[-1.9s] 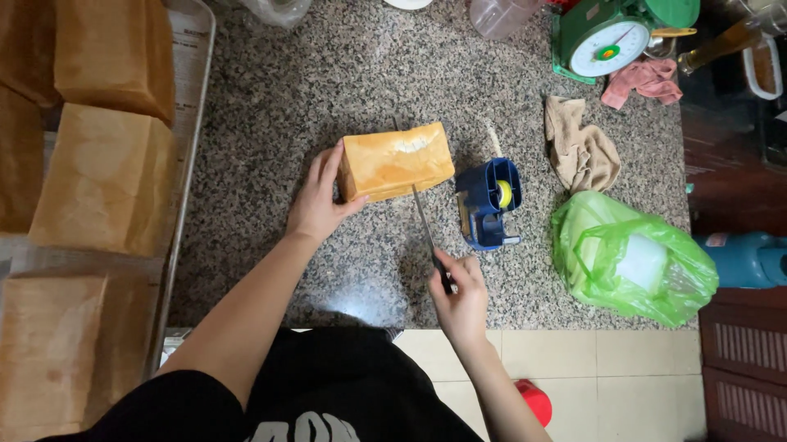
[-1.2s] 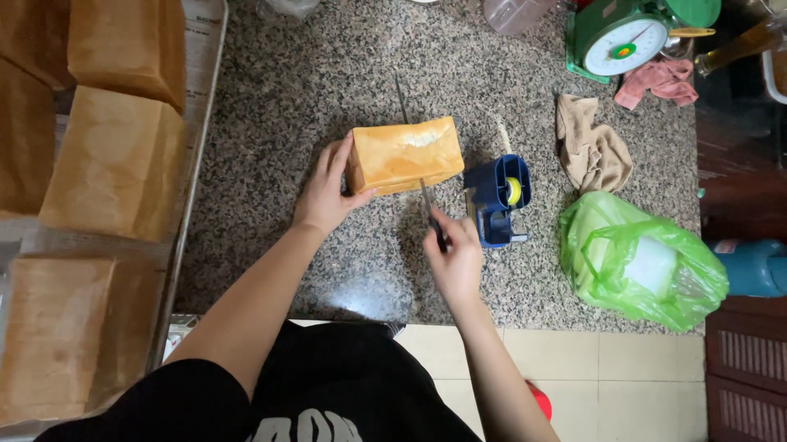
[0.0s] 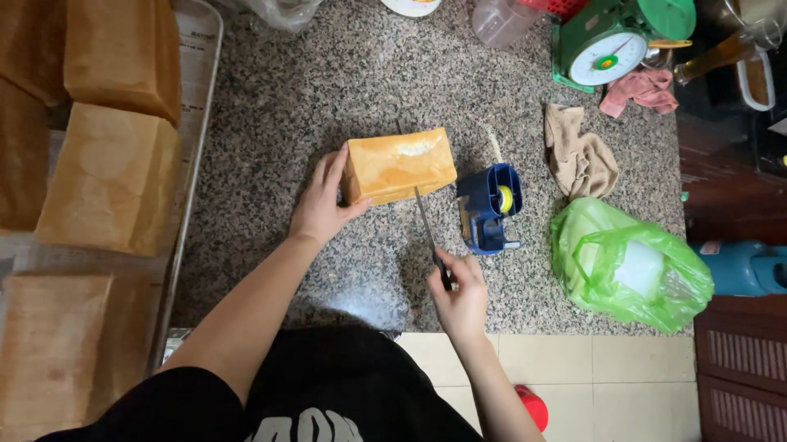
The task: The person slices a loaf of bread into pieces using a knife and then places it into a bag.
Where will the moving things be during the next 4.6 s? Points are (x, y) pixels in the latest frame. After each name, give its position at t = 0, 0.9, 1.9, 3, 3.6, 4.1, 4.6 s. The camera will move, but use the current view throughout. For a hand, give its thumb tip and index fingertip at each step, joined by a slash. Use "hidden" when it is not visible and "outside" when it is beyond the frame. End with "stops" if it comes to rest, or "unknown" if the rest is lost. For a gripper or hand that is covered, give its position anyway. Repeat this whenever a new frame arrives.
black-handled bread knife: (432, 242) (430, 240) (426, 210) (422, 197) (423, 206) (427, 240) (418, 196)
right hand: (436, 271)/(437, 249) (433, 265)/(434, 244) (426, 233)/(427, 214) (422, 214)/(425, 196) (423, 226)/(425, 210) (429, 266)/(430, 247) (415, 209)/(418, 192)

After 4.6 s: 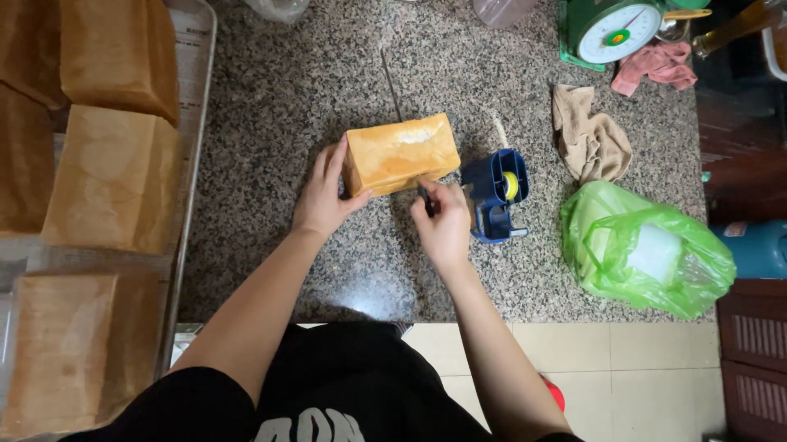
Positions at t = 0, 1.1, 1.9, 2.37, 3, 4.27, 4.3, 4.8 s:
black-handled bread knife: (421, 188) (429, 221) (431, 221) (422, 189) (428, 209) (428, 216) (430, 220) (425, 203)
right hand: (418, 201)/(421, 184) (429, 248)/(432, 229) (431, 247)/(433, 228) (421, 207)/(424, 189) (428, 235)/(432, 214) (428, 238)/(431, 222) (430, 243)/(432, 228) (423, 221)/(424, 206)

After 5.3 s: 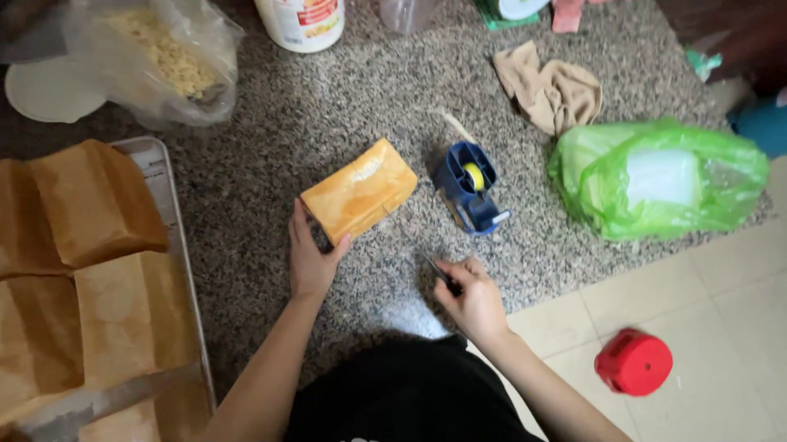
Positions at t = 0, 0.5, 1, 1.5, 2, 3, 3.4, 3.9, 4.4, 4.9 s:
black-handled bread knife: (428, 258) (401, 227) (417, 255) (401, 238) (394, 231) (388, 224) (420, 265) (392, 229) (406, 247) (411, 251)
right hand: (439, 284)/(438, 269) (407, 249)/(405, 232) (427, 274)/(426, 261) (411, 259)/(406, 240) (406, 253)/(398, 234) (398, 247)/(392, 229) (431, 287)/(423, 270) (400, 249)/(393, 231) (414, 265)/(408, 248) (421, 273)/(414, 255)

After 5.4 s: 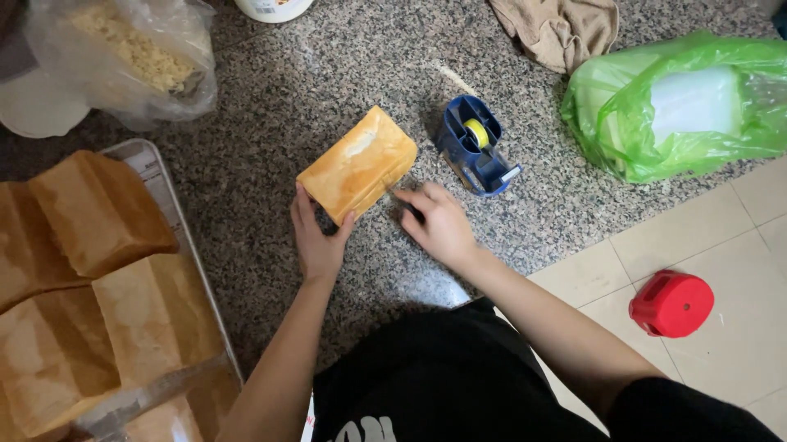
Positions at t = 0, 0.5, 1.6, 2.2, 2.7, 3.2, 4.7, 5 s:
black-handled bread knife: (396, 195) (427, 233) (408, 210) (422, 225) (391, 193) (423, 227) (416, 218) (417, 220)
right hand: (403, 213)/(396, 195) (444, 258)/(437, 238) (418, 229)/(411, 211) (438, 252)/(429, 232) (395, 209)/(390, 190) (436, 250)/(429, 230) (431, 244)/(422, 222) (434, 246)/(425, 225)

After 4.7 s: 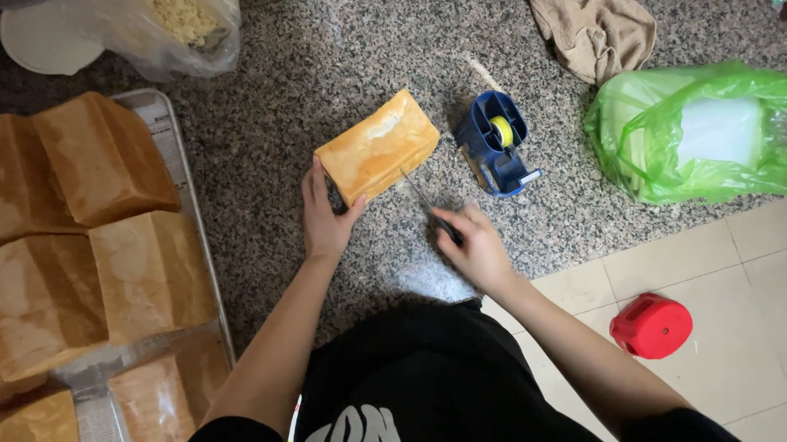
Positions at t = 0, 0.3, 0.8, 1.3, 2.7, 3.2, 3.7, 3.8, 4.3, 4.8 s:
black-handled bread knife: (428, 206) (428, 209) (423, 198) (420, 196) (436, 217) (422, 198) (412, 185) (409, 182) (452, 235) (416, 185)
right hand: (440, 235)/(434, 212) (443, 236)/(436, 215) (433, 219)/(426, 198) (428, 216)/(424, 193) (450, 248)/(442, 222) (432, 223)/(424, 197) (419, 208)/(412, 183) (414, 201)/(409, 177) (468, 265)/(459, 241) (422, 210)/(416, 187)

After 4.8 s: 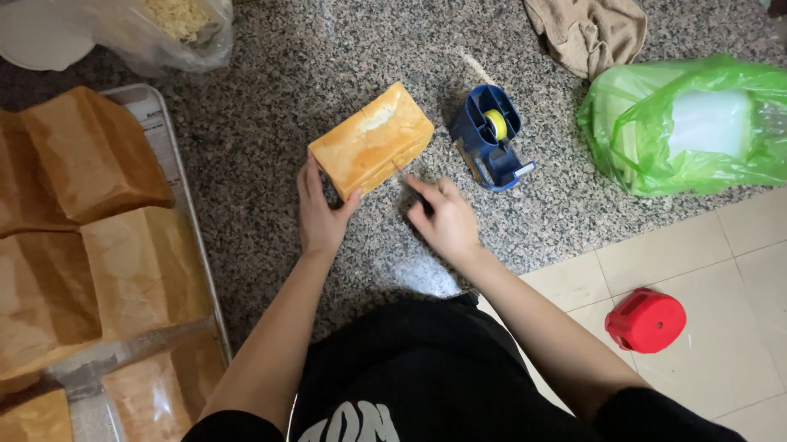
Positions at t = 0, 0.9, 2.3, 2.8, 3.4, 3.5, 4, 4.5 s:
black-handled bread knife: (408, 182) (422, 202) (416, 195) stops
right hand: (414, 206)/(407, 183) (435, 228)/(429, 204) (448, 158)/(452, 118) (441, 174)/(480, 116) (432, 175)/(432, 122) (441, 165)/(463, 116) (441, 165)/(463, 111) (425, 196)/(423, 178)

